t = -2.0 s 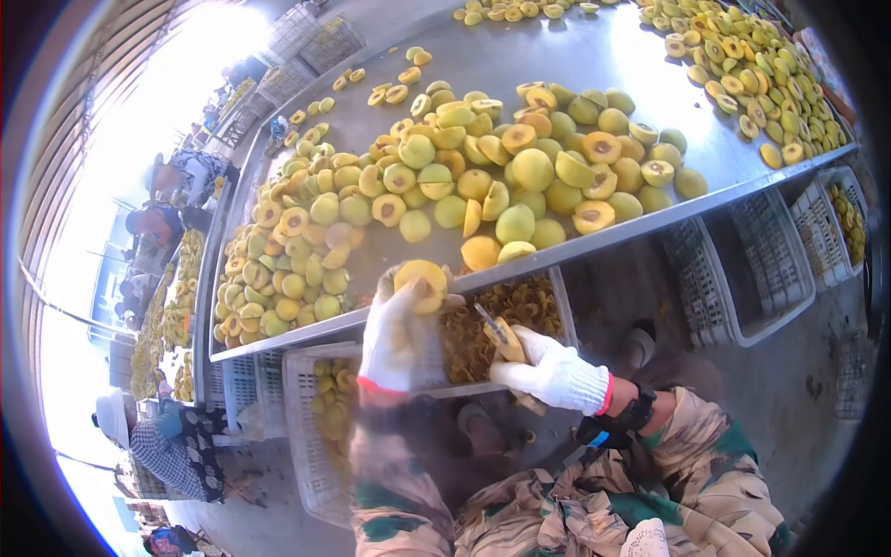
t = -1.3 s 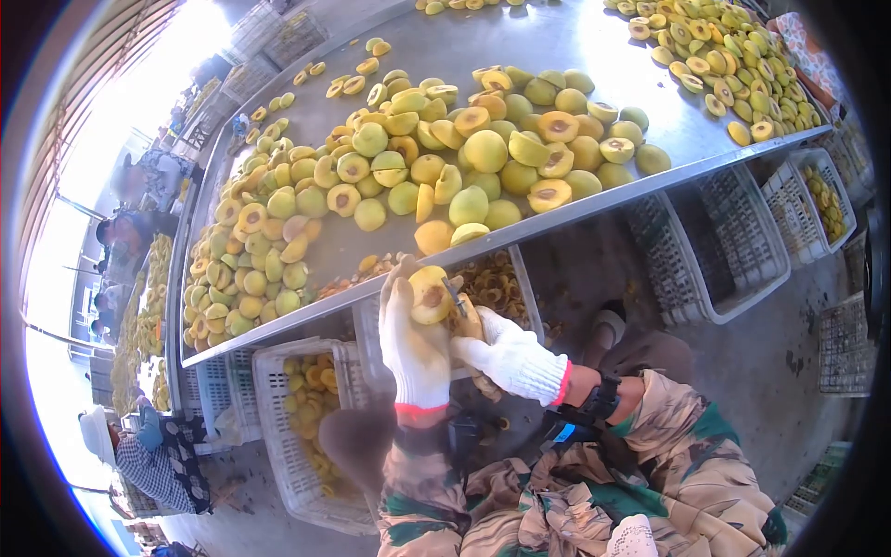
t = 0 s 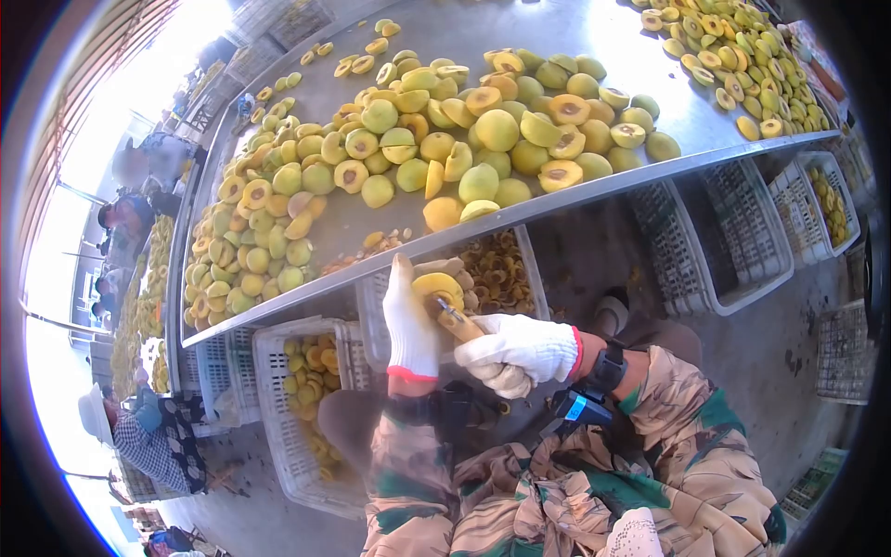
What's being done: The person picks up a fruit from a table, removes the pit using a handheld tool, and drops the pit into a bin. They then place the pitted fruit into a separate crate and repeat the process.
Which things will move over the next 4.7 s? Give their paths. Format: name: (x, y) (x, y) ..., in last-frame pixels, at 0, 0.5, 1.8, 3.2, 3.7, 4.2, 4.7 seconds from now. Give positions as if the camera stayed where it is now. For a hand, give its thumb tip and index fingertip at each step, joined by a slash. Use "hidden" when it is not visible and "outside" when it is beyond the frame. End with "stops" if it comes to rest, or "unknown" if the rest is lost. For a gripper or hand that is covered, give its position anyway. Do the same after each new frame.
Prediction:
wooden-handled pitting tool: (458, 323) (465, 309) (461, 304) (472, 323) (523, 269) (477, 284) (503, 276)
yellow peach half: (437, 294) (333, 345) hidden hidden hidden hidden hidden
yellow-green peach half: (377, 191) (377, 191) (428, 285) hidden hidden hidden hidden
orange-yellow peach half: (434, 180) (434, 180) (434, 180) (434, 180) (428, 187) (398, 235) hidden
left hand: (396, 257)/(450, 266) (296, 325)/(330, 323) (384, 278)/(411, 256) (300, 328)/(276, 323) (416, 188)/(429, 170) (385, 236)/(392, 210) (273, 321)/(249, 303)
right hand: (458, 357)/(476, 354) (467, 347)/(483, 346) (455, 335)/(463, 322) (476, 353)/(489, 350) (517, 303)/(519, 304) (470, 319)/(470, 307) (493, 312)/(495, 304)

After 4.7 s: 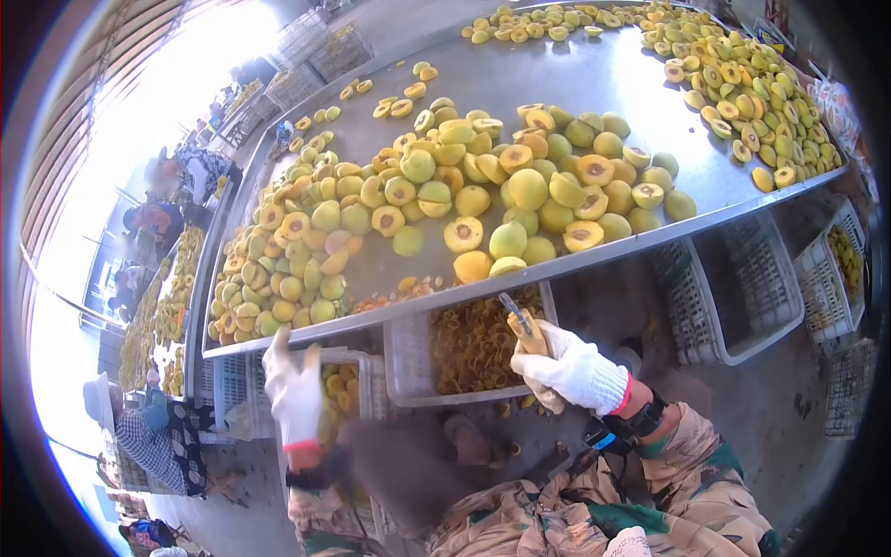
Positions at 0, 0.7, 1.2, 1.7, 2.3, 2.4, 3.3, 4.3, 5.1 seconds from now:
wooden-handled pitting tool: (526, 330) (531, 307) (489, 348) (483, 356) (482, 372) (483, 376) (474, 385) (549, 320) (494, 349)
yellow peach half: (464, 234) (464, 246) (448, 336) (462, 347) (460, 350) (465, 351) (462, 355) hidden hidden
orange peach half: (473, 266) (473, 266) (473, 266) (473, 266) (473, 266) (473, 266) (473, 266) (462, 238) (461, 331)
left hand: (308, 350)/(285, 330) (458, 239)/(452, 219) (395, 313)/(432, 302) (423, 309)/(462, 317) (419, 322)/(455, 325) (427, 317)/(462, 327) (425, 322)/(473, 327) (469, 246)/(454, 225) (445, 319)/(464, 298)
right hand: (515, 361)/(517, 353) (522, 340)/(518, 331) (489, 373)/(498, 353) (487, 381)/(499, 361) (481, 401)/(492, 383) (481, 405)/(492, 391) (478, 415)/(489, 412) (539, 349)/(542, 352) (496, 376)/(506, 359)

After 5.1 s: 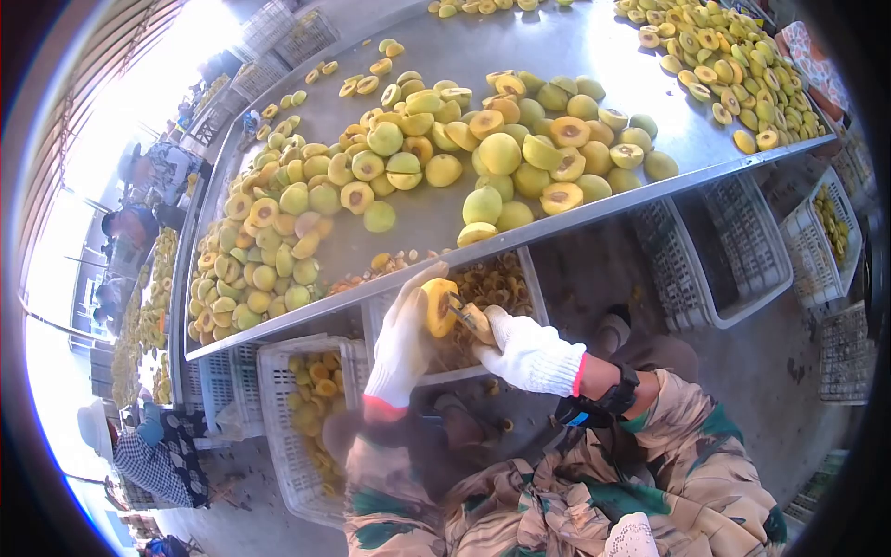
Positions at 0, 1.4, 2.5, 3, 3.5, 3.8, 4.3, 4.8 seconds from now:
wooden-handled pitting tool: (475, 322) (471, 338) (472, 341) (472, 341) (458, 351) (474, 351) (550, 254) (493, 286)
pale yellow peach half: (476, 234) (476, 234) (476, 234) (476, 234) (476, 234) (476, 234) (482, 224) (462, 254)
left hand: (420, 293)/(439, 270) (403, 303)/(426, 281) (400, 299)/(437, 287) (403, 297)/(444, 283) (409, 284)/(454, 288) (314, 353)/(301, 353) (480, 220)/(460, 223) (446, 254)/(446, 251)
right hand: (479, 350)/(489, 332) (468, 373)/(472, 370) (474, 377)/(475, 368) (474, 378)/(477, 366) (462, 388)/(469, 383) (479, 383)/(487, 375) (540, 293)/(542, 291) (486, 318)/(491, 299)

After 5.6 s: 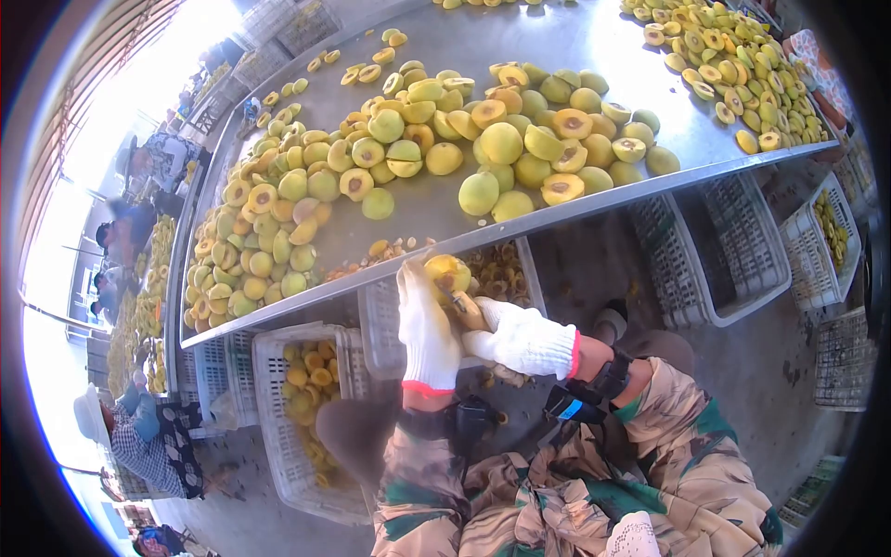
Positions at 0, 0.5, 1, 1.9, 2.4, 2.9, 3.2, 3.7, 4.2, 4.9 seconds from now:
wooden-handled pitting tool: (466, 311) (463, 303) (470, 305) (626, 144) (600, 120) (507, 208) (449, 339) (452, 336) (453, 347) (454, 346)
pale yellow peach half: (447, 276) (429, 284) (452, 290) hidden hidden hidden hidden hidden hidden hidden
large yellow-green peach half: (501, 143) (501, 143) (501, 143) (501, 143) (491, 196) (477, 260) (417, 322) (420, 320) (426, 323) (432, 318)
left hand: (407, 264)/(428, 255) (387, 275)/(423, 267) (427, 286)/(450, 283) (277, 347)/(276, 337) (560, 131)/(528, 116) (435, 240)/(468, 238) (375, 325)/(390, 301) (393, 325)/(395, 295) (384, 311)/(407, 298) (404, 309)/(414, 300)
right hand: (466, 338)/(475, 328) (466, 331)/(482, 334) (461, 323)/(460, 295) (597, 161)/(605, 162) (587, 134)/(603, 128) (492, 238)/(500, 226) (442, 369)/(453, 356) (445, 361)/(458, 344) (443, 378)/(447, 373) (448, 379)/(451, 369)

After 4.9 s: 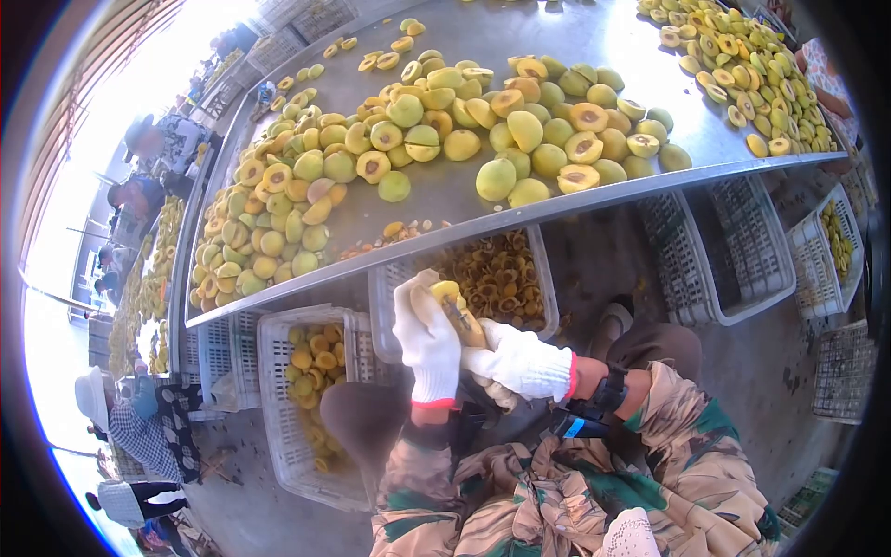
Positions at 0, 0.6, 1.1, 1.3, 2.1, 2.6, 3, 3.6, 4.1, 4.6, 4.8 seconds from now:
wooden-handled pitting tool: (468, 327) (468, 329) (463, 332) (462, 331) (466, 329) (471, 332) (466, 333) (467, 320) (498, 325) (500, 297) (482, 305)
large yellow-green peach half: (445, 299) (449, 301) (444, 305) (443, 303) (453, 302) (461, 300) (458, 300) (411, 309) hidden hidden hidden
green peach half: (496, 180) (496, 180) (496, 180) (496, 180) (496, 180) (496, 180) (496, 180) (496, 180) (496, 180) (426, 244) (435, 278)
left hand: (421, 287)/(430, 280) (403, 279)/(445, 279) (394, 277)/(440, 281) (392, 282)/(438, 279) (400, 274)/(456, 278) (407, 270)/(464, 274) (413, 264)/(466, 273) (362, 291)/(404, 288) (467, 189)/(441, 161) (368, 225)/(418, 205) (394, 266)/(414, 247)
right hand: (461, 359)/(463, 351) (466, 354)/(478, 335) (459, 354)/(462, 338) (459, 362)/(457, 359) (464, 361)/(467, 360) (469, 357)/(475, 339) (464, 355)/(472, 349) (464, 352)/(468, 353) (505, 342)/(514, 332) (496, 329)/(498, 316) (473, 335)/(476, 334)

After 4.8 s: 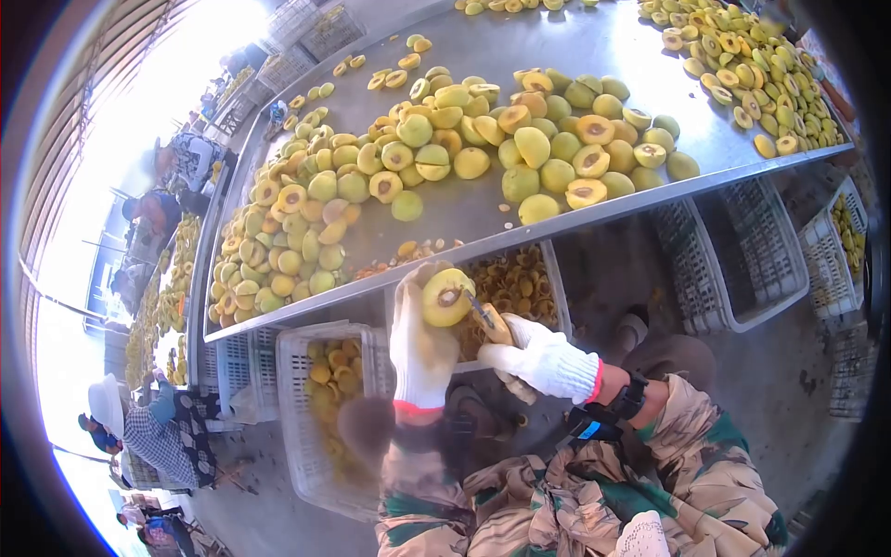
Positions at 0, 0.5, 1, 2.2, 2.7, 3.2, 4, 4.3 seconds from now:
wooden-handled pitting tool: (491, 323) (493, 317) (495, 327) (481, 345) (466, 355) (491, 334) (514, 299) (486, 316)
green peach half: (447, 297) (461, 300) (469, 300) (470, 318) (457, 325) (300, 391) hidden hidden
yellow peach half with pit: (384, 187) (384, 187) (384, 187) (384, 187) (384, 187) (384, 187) (381, 190) (365, 250)
left hand: (406, 287)/(426, 267) (430, 295)/(437, 273) (438, 291)/(456, 273) (428, 283)/(471, 292) (417, 287)/(461, 299) (277, 380)/(300, 372) (387, 201)/(378, 178) (331, 250)/(346, 224)
right hand: (483, 353)/(487, 351) (484, 343)/(493, 349) (486, 355)/(484, 360) (483, 379)/(499, 380) (474, 381)/(491, 383) (488, 360)/(504, 367) (507, 325)/(513, 324) (476, 348)/(478, 336)

